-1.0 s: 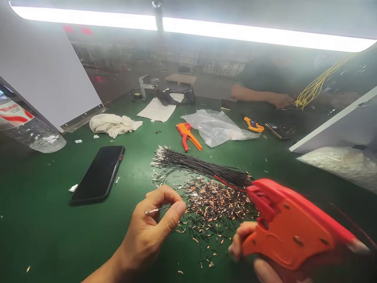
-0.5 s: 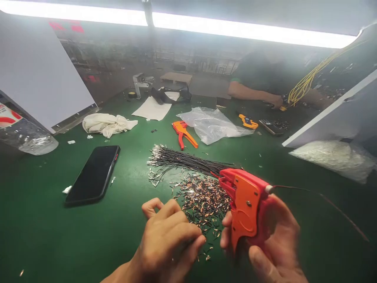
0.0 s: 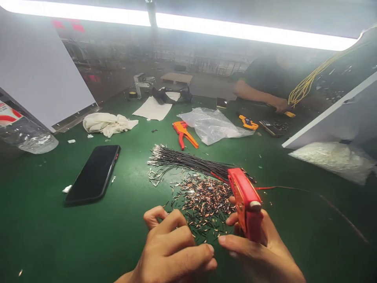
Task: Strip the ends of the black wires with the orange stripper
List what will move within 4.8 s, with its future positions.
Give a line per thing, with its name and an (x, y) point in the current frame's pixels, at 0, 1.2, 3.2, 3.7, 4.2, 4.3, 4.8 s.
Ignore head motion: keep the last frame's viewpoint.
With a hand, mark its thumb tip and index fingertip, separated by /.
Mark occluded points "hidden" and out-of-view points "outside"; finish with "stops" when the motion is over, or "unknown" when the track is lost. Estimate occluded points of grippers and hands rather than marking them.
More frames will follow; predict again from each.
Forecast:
orange and red wire stripper: (246, 204) (260, 196) hidden (244, 180) (246, 218) (249, 178) (216, 192)
left hand: (224, 254)/(225, 257) (209, 239)/(214, 241) (179, 196)/(189, 195) (184, 200)/(195, 198) (184, 203)/(197, 199) (185, 204)/(198, 200) (196, 227)/(208, 218)
right hand: (240, 242)/(245, 205) (246, 221)/(239, 219) unknown

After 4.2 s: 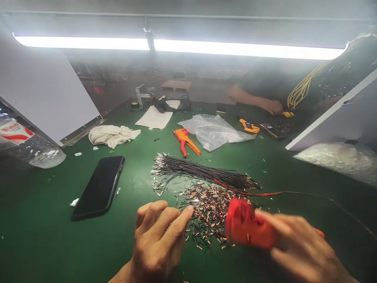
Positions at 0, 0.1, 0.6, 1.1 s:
orange and red wire stripper: (252, 226) (252, 184) (220, 201) (231, 198)
single short black wire: hidden hidden (206, 233) (214, 234)
left hand: (189, 215)/(201, 210) (190, 215)/(202, 210) (201, 239)/(213, 229) (213, 244)/(219, 234)
right hand: (273, 233)/(264, 236) (261, 216)/(253, 216) (220, 235)/(216, 236) (233, 234)/(230, 248)

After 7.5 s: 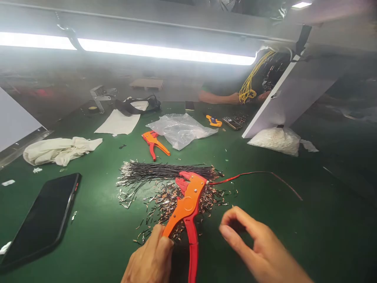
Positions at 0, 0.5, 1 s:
orange and red wire stripper: hidden (178, 195) (247, 181)
right hand: (226, 226)/(226, 231) (199, 258)/(185, 254) (239, 231)/(230, 217)

